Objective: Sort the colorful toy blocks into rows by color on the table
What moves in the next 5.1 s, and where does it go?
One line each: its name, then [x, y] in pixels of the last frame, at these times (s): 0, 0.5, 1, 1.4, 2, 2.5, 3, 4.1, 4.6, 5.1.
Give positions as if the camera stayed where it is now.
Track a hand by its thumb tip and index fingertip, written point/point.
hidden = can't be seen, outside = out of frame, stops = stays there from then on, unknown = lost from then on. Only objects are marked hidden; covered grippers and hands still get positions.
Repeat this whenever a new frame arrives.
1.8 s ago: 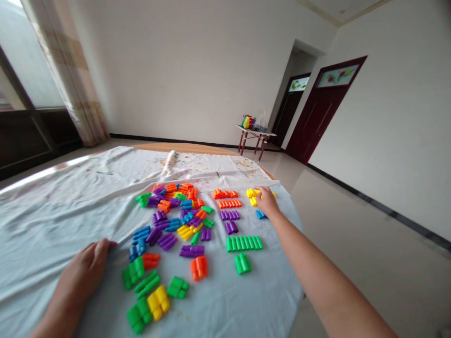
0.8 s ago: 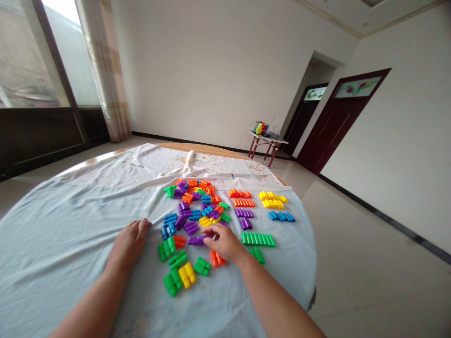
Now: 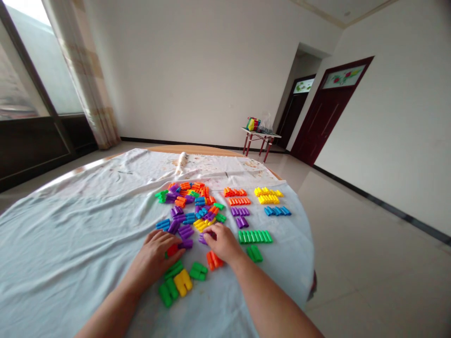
purple toy block: [204, 238] [208, 237] [252, 207] [247, 211] stops
orange toy block: [214, 260] [214, 260] [214, 260] [214, 260] [214, 260] [213, 245] [215, 250] [240, 191] [236, 190] hidden
left hand: [182, 252]/[183, 245] [143, 233]/[143, 232] [142, 233]/[140, 235] [142, 233]/[141, 235] [143, 234]/[144, 236] [143, 233]/[143, 235] [143, 233]/[144, 236] [140, 234]/[141, 236] [141, 235]/[144, 237] [144, 235]/[147, 237]
right hand: [205, 235]/[202, 233] [211, 241]/[206, 236] [255, 206]/[254, 205] [253, 208]/[254, 208] [213, 236]/[211, 233] [208, 241]/[212, 238] [217, 255]/[207, 248] [238, 195]/[238, 194] [237, 192]/[237, 192] [218, 196]/[216, 196]

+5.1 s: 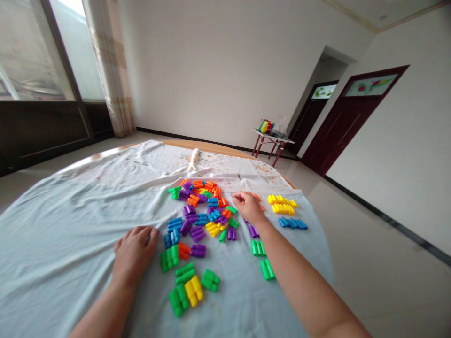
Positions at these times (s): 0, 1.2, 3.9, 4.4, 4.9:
right hand: [233, 199]/[231, 199] [198, 246]/[194, 233] [220, 264]/[210, 263] stops

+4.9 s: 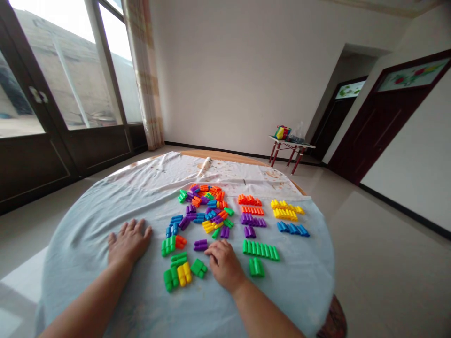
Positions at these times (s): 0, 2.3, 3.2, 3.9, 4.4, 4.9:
pile of mixed toy blocks: [201, 210] [200, 218] [200, 221] [200, 222] [201, 224] [199, 221]
left hand: [150, 227]/[144, 220] [202, 196]/[202, 202] [199, 189]/[201, 188] [194, 203]/[193, 206] [188, 212]/[193, 208] [153, 215]/[151, 209]
right hand: [214, 257]/[204, 255] [211, 257]/[207, 256] [214, 259]/[206, 253] [213, 257]/[205, 253] [213, 257]/[206, 254] [215, 248]/[207, 245]

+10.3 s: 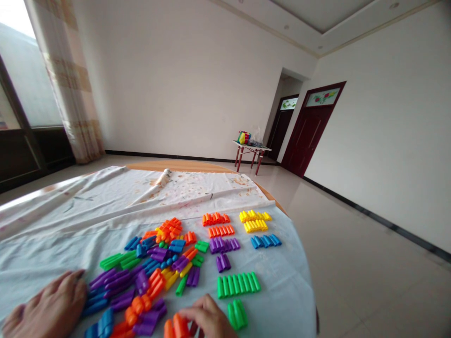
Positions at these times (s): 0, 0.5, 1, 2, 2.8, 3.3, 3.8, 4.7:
orange toy block: [156, 284] [156, 284] [156, 284] [152, 299] [163, 337] [188, 298] [217, 224] [228, 232]

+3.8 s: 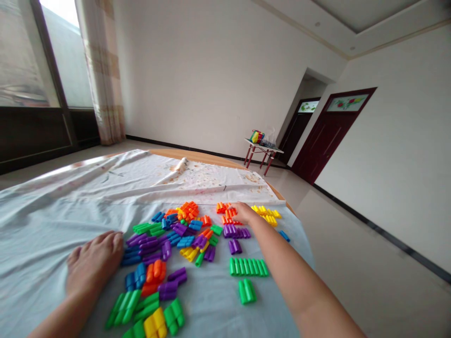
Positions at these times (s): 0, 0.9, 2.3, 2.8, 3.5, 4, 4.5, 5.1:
orange toy block: [231, 212] [241, 221] stops
green toy block: [214, 239] [209, 236] [203, 270] [254, 280] [250, 288] stops
small purple toy block: [209, 253] [209, 253] [213, 270] [208, 270] [208, 270] [208, 270] [208, 270] hidden
pile of mixed toy blocks: [171, 237] [171, 237] [171, 237] [171, 237] [171, 237] [171, 237] [160, 254] [159, 248]
right hand: [235, 218]/[227, 211] [211, 240]/[205, 234] [204, 277]/[204, 258] [258, 284]/[257, 270] [218, 288]/[215, 267] [183, 282]/[175, 265] outside/[133, 311] [143, 261]/[148, 243]

